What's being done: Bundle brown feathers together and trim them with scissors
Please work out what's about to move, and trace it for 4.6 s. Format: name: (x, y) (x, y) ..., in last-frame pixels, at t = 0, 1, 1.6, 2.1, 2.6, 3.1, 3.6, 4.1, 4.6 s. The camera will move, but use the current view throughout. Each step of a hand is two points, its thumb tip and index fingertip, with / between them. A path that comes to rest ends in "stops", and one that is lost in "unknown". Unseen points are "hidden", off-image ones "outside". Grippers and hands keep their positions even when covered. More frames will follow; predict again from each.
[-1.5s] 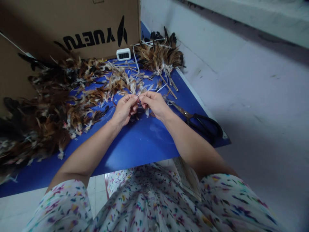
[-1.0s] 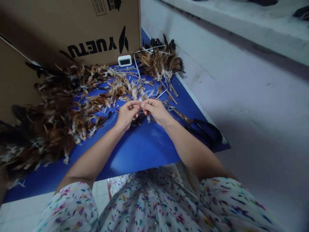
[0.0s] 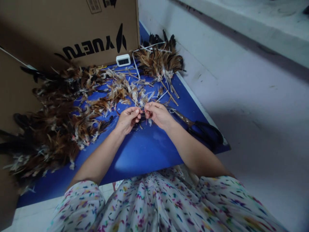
small dark feather bundle: (142, 115) (139, 113) (139, 118) (133, 126) (133, 126) (131, 127) (113, 115) (114, 113) (108, 118)
left hand: (141, 111)/(140, 110) (136, 106)/(134, 109) (140, 114)/(142, 113) (131, 125)/(133, 125) (132, 128)/(133, 130) (128, 127)/(130, 130) (116, 113)/(117, 113) (113, 108)/(114, 109) (108, 105)/(110, 107)
right hand: (145, 107)/(147, 109) (140, 112)/(140, 112) (141, 115)/(139, 116) (136, 124)/(136, 125) (138, 127)/(135, 126) (141, 122)/(139, 122) (144, 115)/(142, 118) (144, 113)/(143, 116) (147, 110)/(145, 112)

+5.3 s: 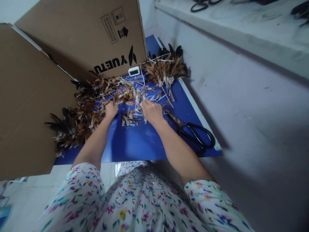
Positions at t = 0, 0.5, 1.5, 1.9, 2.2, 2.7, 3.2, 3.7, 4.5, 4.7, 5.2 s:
clump of loose feather scraps: (130, 119) (130, 118) (141, 99) (139, 103) stops
small grey-brown feather: hidden hidden hidden hidden hidden hidden (143, 99) (142, 102) (130, 111) (128, 113) (128, 114)
left hand: (116, 104)/(115, 105) (130, 125)/(127, 114) (133, 104)/(137, 99) (128, 114)/(132, 114) (132, 126)/(137, 126) (132, 125)/(137, 125) (133, 125)/(138, 125) (134, 125)/(138, 125) (128, 116)/(131, 115) (127, 116)/(130, 119) (128, 117)/(130, 120)
right hand: (144, 106)/(143, 107) (147, 106)/(147, 106) (152, 103)/(152, 104) (154, 100)/(154, 100) (154, 101)/(154, 100) (138, 104)/(138, 101) (142, 97)/(143, 98) (142, 103)/(144, 103) (127, 112)/(133, 113) (124, 115)/(130, 116) (124, 113)/(129, 114)

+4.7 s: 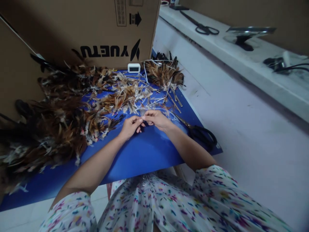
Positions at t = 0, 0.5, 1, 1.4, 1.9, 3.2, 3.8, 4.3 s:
small grey-brown feather: (143, 116) (144, 117) (130, 108) (129, 108) (130, 108) (139, 112) (139, 113) (142, 112)
left hand: (144, 119)/(143, 123) (145, 121)/(143, 124) (133, 112)/(131, 115) (130, 110)/(129, 113) (132, 111)/(130, 113) (140, 116)/(138, 117) (141, 117)/(140, 119) (142, 118)/(140, 121)
right hand: (142, 118)/(145, 119) (142, 116)/(144, 117) (157, 102)/(156, 100) (144, 113)/(144, 115) (147, 112)/(150, 113) (142, 115)/(142, 115) (141, 116)/(142, 115) (141, 116)/(143, 118)

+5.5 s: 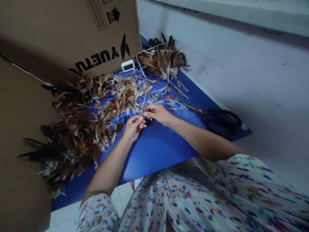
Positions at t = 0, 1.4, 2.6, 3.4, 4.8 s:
small grey-brown feather: (143, 114) (123, 109) (124, 110) (123, 115) (139, 121)
small grey feather: hidden hidden (150, 110) (149, 109) (149, 126)
left hand: (144, 116)/(142, 119) (123, 109)/(124, 113) (126, 110)/(126, 113) (125, 116)/(125, 119) (144, 123)/(144, 124)
right hand: (143, 114)/(144, 114) (154, 95)/(150, 94) (149, 122)/(149, 116) (147, 120)/(147, 117) (143, 121)/(144, 120)

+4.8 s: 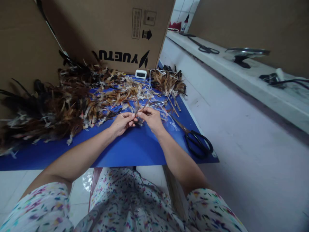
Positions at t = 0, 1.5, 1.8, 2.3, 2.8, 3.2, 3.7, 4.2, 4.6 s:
small grey-brown feather: (134, 111) (135, 112) (135, 112) (135, 112) (134, 112) (126, 101) (125, 100) (126, 102) (133, 105)
slender brown feather: (138, 108) (140, 108) (141, 108) (141, 107) (141, 111) (137, 122) stops
small grey feather: (140, 120) (141, 122) (141, 122) (141, 121) (140, 121) (141, 114) (142, 119) (140, 107) (146, 102)
left hand: (137, 114)/(136, 117) (138, 117)/(138, 120) (139, 117)/(137, 120) (138, 117)/(138, 119) (138, 116)/(135, 118) (126, 104)/(124, 106) (126, 104)/(124, 107) (127, 105)/(127, 108) (133, 110)/(133, 112)
right hand: (138, 112)/(138, 113) (137, 113)/(139, 117) (136, 113)/(139, 117) (137, 113)/(139, 117) (136, 114)/(138, 115) (143, 115)/(142, 114) (143, 122)/(143, 124) (143, 112)/(143, 110) (141, 111)/(144, 112)

